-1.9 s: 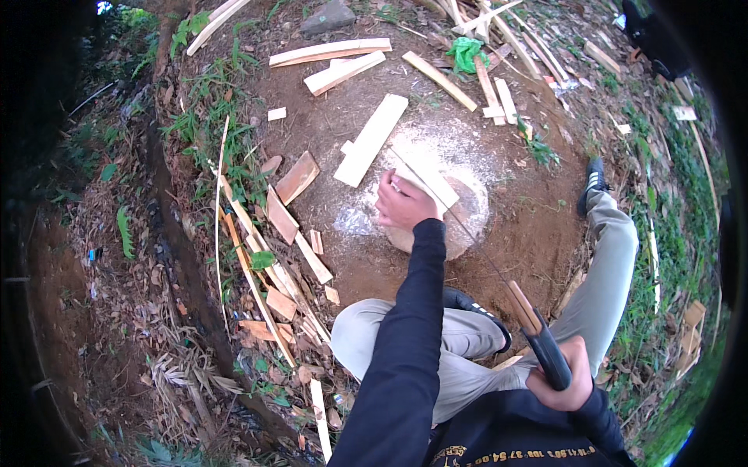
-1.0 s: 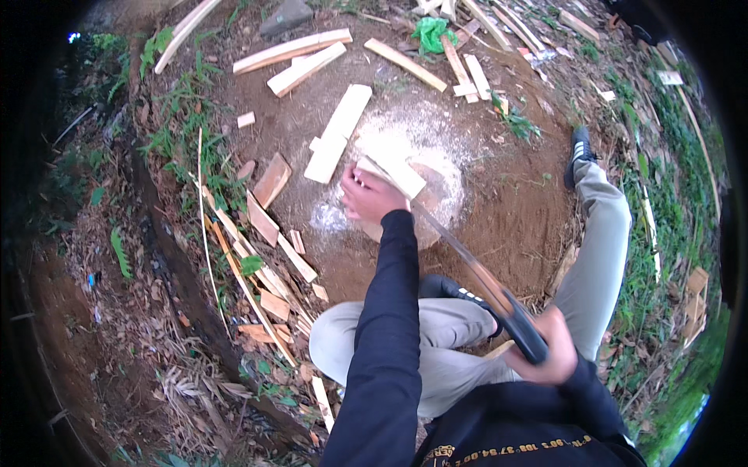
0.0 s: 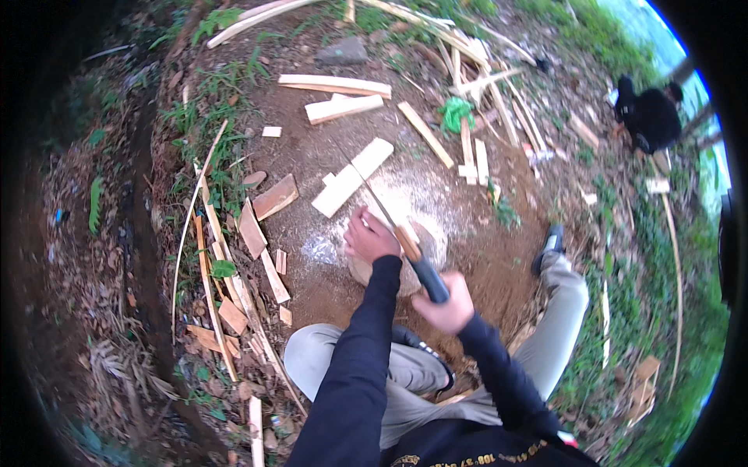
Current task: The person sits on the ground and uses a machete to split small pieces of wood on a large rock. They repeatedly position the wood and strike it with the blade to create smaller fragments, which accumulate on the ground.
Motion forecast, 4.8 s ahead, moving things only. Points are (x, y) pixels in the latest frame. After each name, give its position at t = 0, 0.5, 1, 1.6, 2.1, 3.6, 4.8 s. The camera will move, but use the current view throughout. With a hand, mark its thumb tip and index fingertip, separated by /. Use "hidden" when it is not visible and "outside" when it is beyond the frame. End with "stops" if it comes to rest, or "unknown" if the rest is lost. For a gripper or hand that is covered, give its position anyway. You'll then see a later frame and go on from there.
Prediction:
hand saw with wood and black handle: (395, 229) (416, 272) (432, 289) (392, 220) (388, 217) (436, 281) (430, 299)
short pale wood block: (397, 224) (392, 227) (392, 226) (390, 227) (389, 230) (389, 230) (382, 228)
right hand: (414, 301)/(432, 295) (442, 355)/(461, 355) (461, 380)/(478, 385) (422, 288)/(440, 293) (420, 288)/(438, 297) (471, 370)/(485, 370) (462, 392)/(473, 394)

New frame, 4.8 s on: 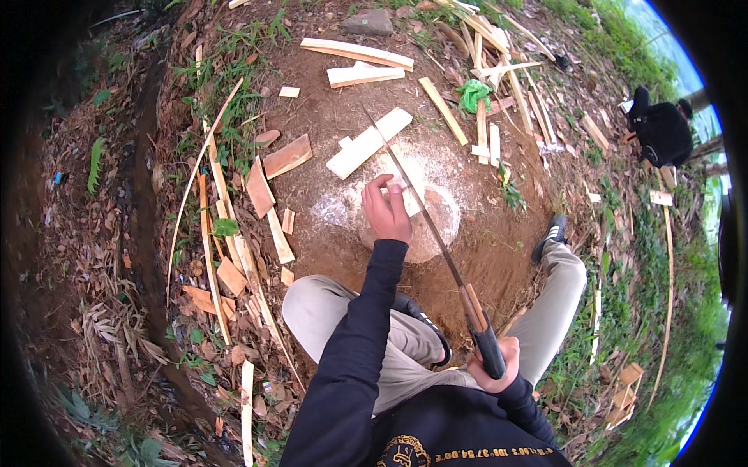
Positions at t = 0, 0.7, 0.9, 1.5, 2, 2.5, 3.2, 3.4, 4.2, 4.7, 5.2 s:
hand saw with wood and black handle: (450, 264) (493, 233) (522, 220) (547, 239) (545, 245) (539, 242) (552, 226) (557, 229) (529, 238) (499, 246) (480, 194)
short pale wood block: (408, 189) (414, 193) (422, 198) (406, 165) (404, 173) (392, 181) (367, 153) (378, 156) (415, 207) stops
left hand: (392, 185)/(390, 178) (391, 183)/(392, 186) (408, 187)/(402, 185) (388, 136)/(379, 145) (400, 169)/(388, 158) (384, 175)/(372, 168) (345, 144)/(325, 140) (366, 147)/(346, 139) (363, 123)/(385, 140) (404, 199)/(391, 179) (261, 327)/(267, 328)
right hand: (472, 361)/(483, 364) (497, 361)/(507, 362) (514, 325)/(525, 332) (529, 315)/(535, 324) (528, 317)/(534, 327) (523, 314)/(531, 323) (536, 279)/(540, 288) (538, 277)/(540, 285) (515, 285)/(519, 292) (495, 285)/(500, 290) (498, 253)/(506, 252)

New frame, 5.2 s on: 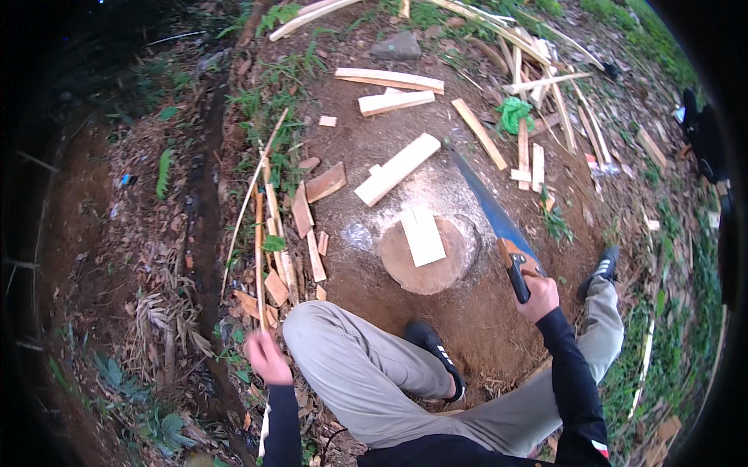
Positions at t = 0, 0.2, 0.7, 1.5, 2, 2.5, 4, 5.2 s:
hand saw with wood and black handle: (498, 224) (493, 221) (490, 226) (487, 222) (485, 224) (487, 222) (480, 232) (485, 231)
left hand: (269, 335)/(275, 338) (325, 411)/(327, 415) (330, 419)/(329, 416) unknown
right hand: (516, 289)/(525, 290) (505, 286)/(513, 287) (497, 279)/(504, 284) (498, 278)/(506, 275) (495, 280)/(504, 278) (496, 278)/(506, 275) (484, 299)/(496, 299) (491, 292)/(504, 292)

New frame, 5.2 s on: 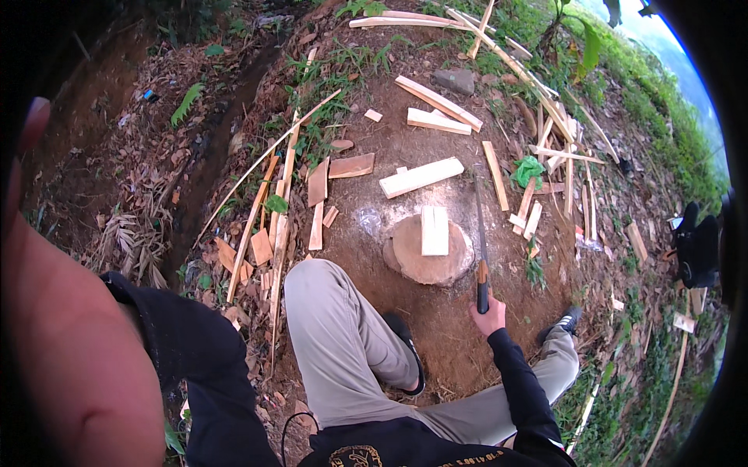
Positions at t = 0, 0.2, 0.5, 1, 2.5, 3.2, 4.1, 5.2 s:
left hand: (75, 431)/(45, 314) (85, 452)/(49, 347) (88, 456)/(55, 359) (86, 446)/(61, 359) (431, 261)/(437, 217) stops

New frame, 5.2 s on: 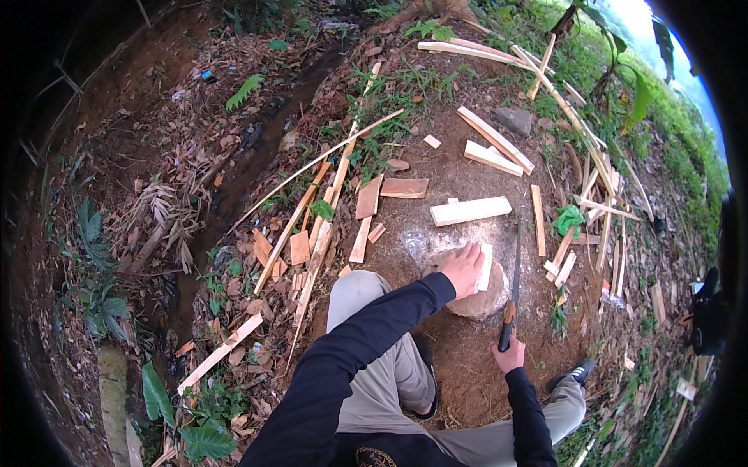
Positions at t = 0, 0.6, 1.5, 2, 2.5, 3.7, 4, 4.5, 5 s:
hand saw with wood and black handle: (515, 292) (514, 291) (530, 291) (548, 309) (545, 317) (515, 310) (499, 306) (497, 301) (491, 301)
left hand: (474, 290)/(481, 252) (473, 290)/(481, 252) (467, 290)/(477, 252) (464, 288)/(475, 250) (462, 308)/(471, 275) (475, 241)/(471, 244) (480, 237)/(477, 240) (477, 247)/(479, 242) (474, 234)/(475, 230)
right hand: (495, 344)/(501, 339) (494, 344)/(502, 345) (511, 332)/(516, 339) (527, 339)/(531, 349) (517, 357)/(525, 354) (487, 370)/(491, 382) (473, 370)/(477, 382) stops

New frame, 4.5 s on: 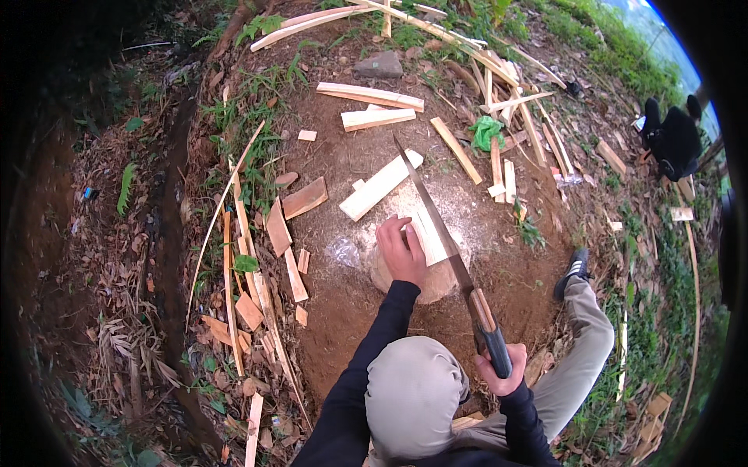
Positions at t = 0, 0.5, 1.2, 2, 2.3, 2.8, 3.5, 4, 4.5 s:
hand saw with wood and black handle: (460, 273) (454, 275) (454, 275) (452, 277) (453, 276) (460, 266) (458, 281) (462, 282) (444, 264)
left hand: (407, 226)/(406, 219) (396, 214)/(395, 209) (409, 217)/(411, 216) (410, 209)/(413, 223) (405, 211)/(404, 218) (410, 207)/(409, 209) (403, 214)/(402, 218) stops
right hand: (478, 358)/(491, 364) (474, 358)/(486, 364) (475, 355)/(491, 364) (454, 360)/(474, 371) (454, 360)/(473, 369) (461, 348)/(475, 360) (462, 357)/(476, 360) (471, 363)/(484, 368) (446, 350)/(463, 354)

